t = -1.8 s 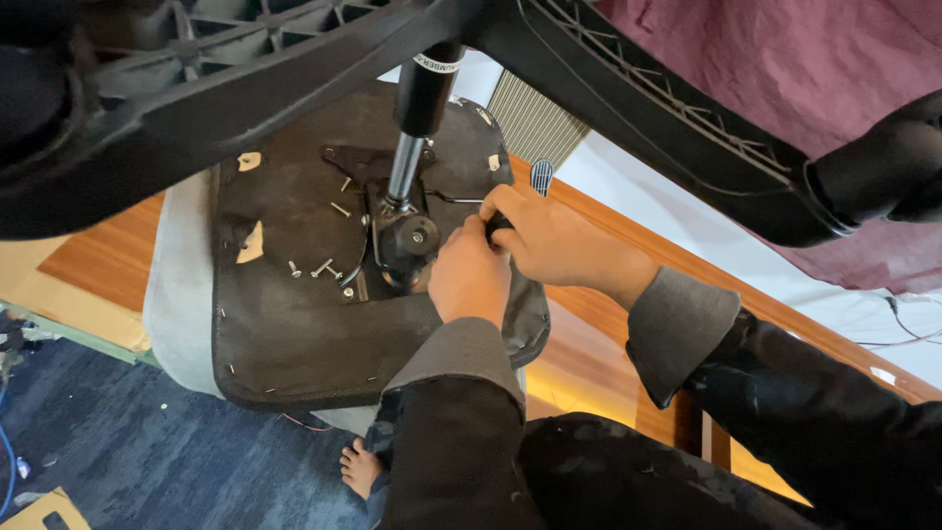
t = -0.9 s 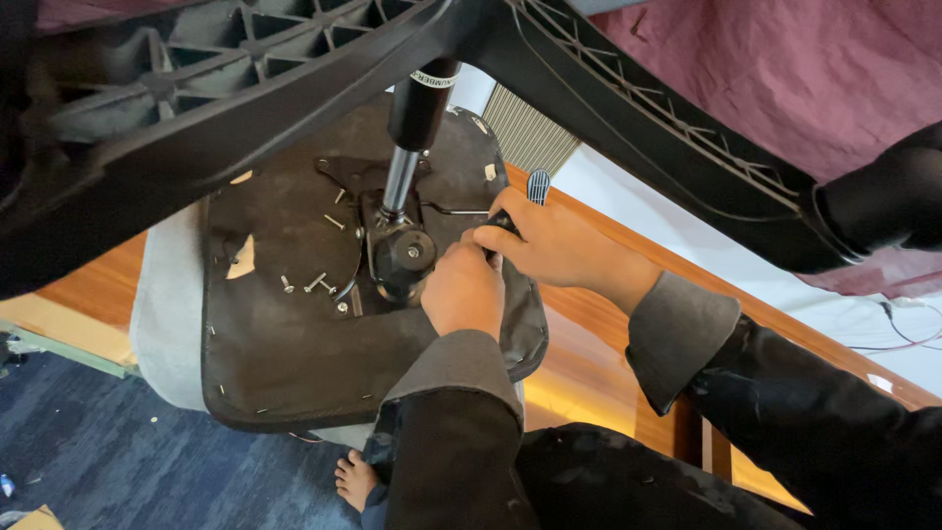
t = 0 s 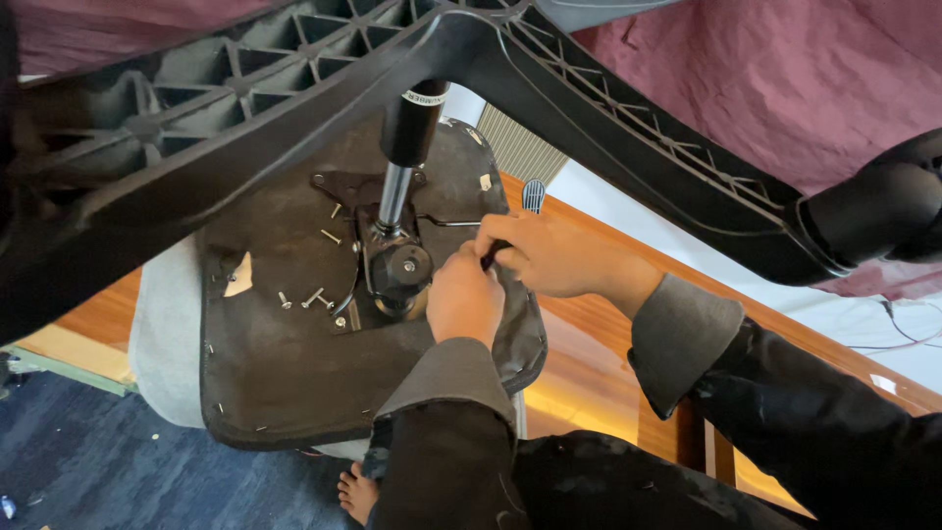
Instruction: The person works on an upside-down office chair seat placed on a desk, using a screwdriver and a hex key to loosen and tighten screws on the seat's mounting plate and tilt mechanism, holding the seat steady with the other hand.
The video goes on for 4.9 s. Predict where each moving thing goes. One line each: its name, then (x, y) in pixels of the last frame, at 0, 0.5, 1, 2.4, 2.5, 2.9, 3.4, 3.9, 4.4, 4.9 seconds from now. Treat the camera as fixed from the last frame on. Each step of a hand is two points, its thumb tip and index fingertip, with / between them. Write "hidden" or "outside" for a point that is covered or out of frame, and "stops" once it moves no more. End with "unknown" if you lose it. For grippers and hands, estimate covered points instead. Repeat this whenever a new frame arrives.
right hand: (497, 256)/(481, 251) (487, 242)/(489, 236) (482, 248)/(481, 229) (476, 240)/(482, 228) (481, 240)/(482, 230) (485, 247)/(482, 232) (496, 255)/(479, 237) (496, 251)/(487, 236) (494, 245)/(492, 230) (492, 245)/(493, 231)

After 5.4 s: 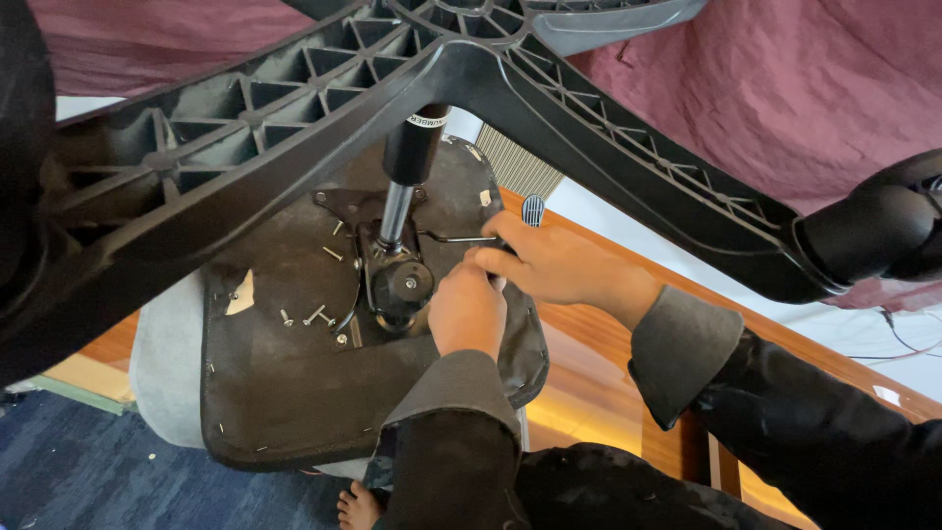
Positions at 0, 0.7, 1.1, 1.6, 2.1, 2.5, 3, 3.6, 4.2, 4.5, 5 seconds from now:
right hand: (485, 260)/(488, 243) (490, 255)/(495, 242) (490, 262)/(477, 244) (498, 271)/(487, 264) (496, 262)/(495, 247) (493, 266)/(488, 243) (497, 264)/(487, 251) (486, 261)/(487, 224) (499, 256)/(497, 229) (499, 245)/(498, 227) (499, 246)/(497, 233)

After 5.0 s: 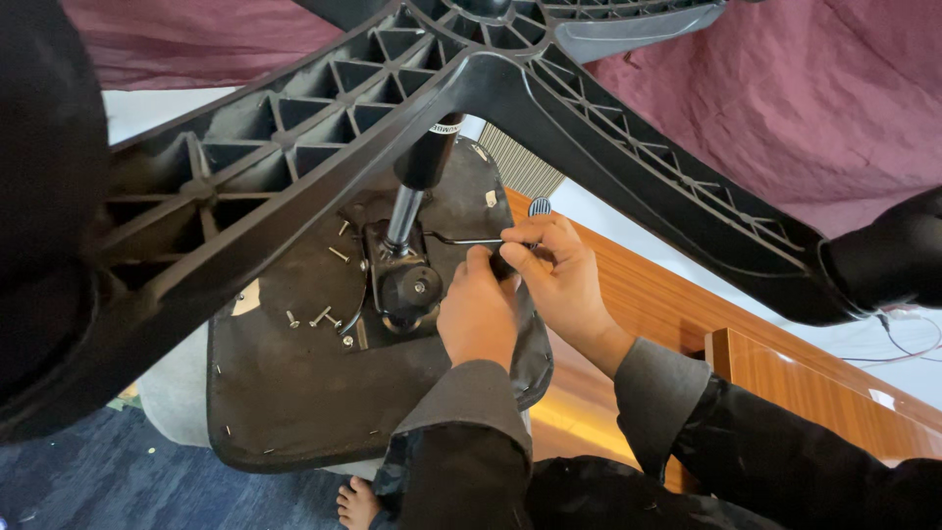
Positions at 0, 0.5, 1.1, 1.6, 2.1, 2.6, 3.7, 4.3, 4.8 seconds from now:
right hand: (509, 251)/(507, 237) (511, 251)/(510, 235) (514, 246)/(515, 232) (515, 252)/(503, 231) (518, 259)/(509, 233) (527, 259)/(519, 234) (525, 255)/(507, 232) (514, 270)/(507, 257) (511, 270)/(506, 251)

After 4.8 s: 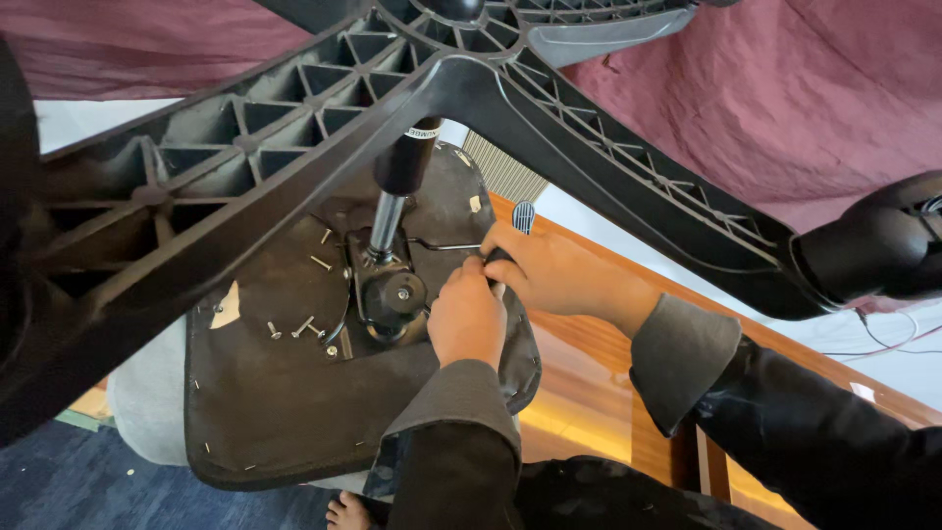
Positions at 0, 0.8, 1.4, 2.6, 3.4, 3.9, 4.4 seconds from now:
left hand: (499, 280)/(482, 271) (492, 292)/(473, 283) (498, 284)/(485, 268) (486, 286)/(472, 271) (487, 285)/(471, 279) (488, 296)/(475, 285) (490, 293)/(475, 281)
right hand: (494, 274)/(490, 254) (483, 283)/(472, 265) (491, 281)/(478, 266) (489, 275)/(470, 258) (478, 273)/(471, 248) (482, 291)/(472, 278) (490, 290)/(471, 274)

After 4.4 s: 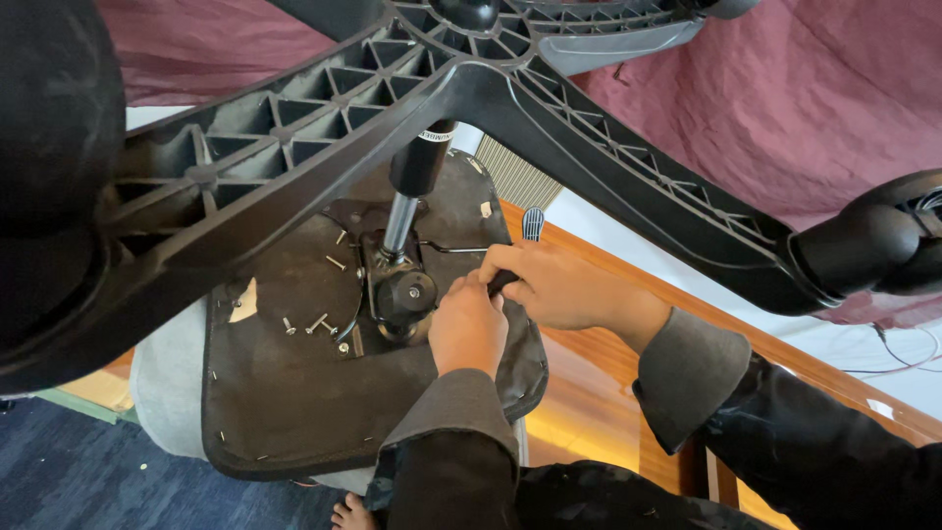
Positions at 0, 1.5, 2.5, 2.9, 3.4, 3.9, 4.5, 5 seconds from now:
right hand: (500, 290)/(481, 274) (495, 271)/(498, 257) (502, 287)/(482, 269) (495, 279)/(495, 259) (499, 280)/(499, 258) (499, 280)/(494, 263) (494, 278)/(494, 262) (493, 285)/(485, 259)

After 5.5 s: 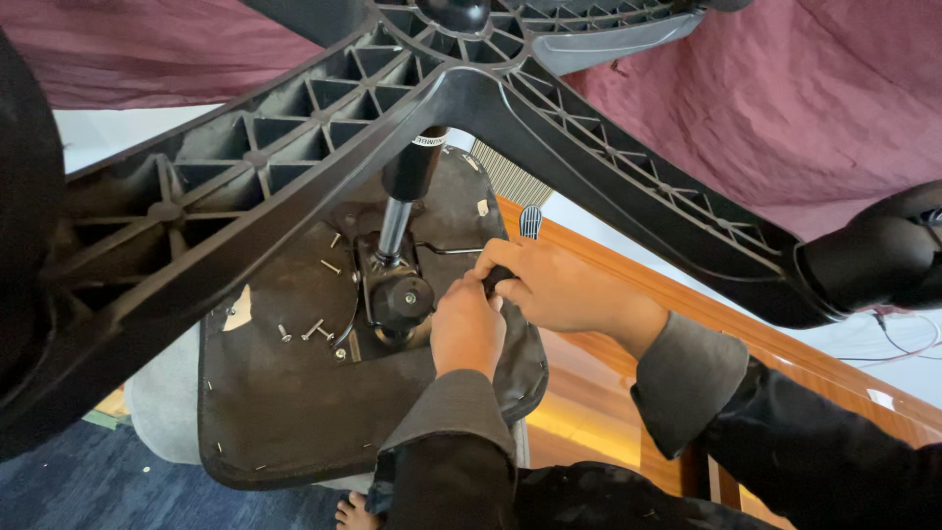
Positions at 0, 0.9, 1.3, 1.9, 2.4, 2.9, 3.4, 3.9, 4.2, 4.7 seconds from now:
right hand: (491, 290)/(478, 272) (500, 287)/(488, 269) (493, 282)/(493, 260) (495, 283)/(497, 263) (491, 281)/(489, 262) (494, 292)/(481, 267) (489, 298)/(476, 290) (501, 302)/(485, 299) (484, 289)/(488, 268) (493, 303)/(472, 287)

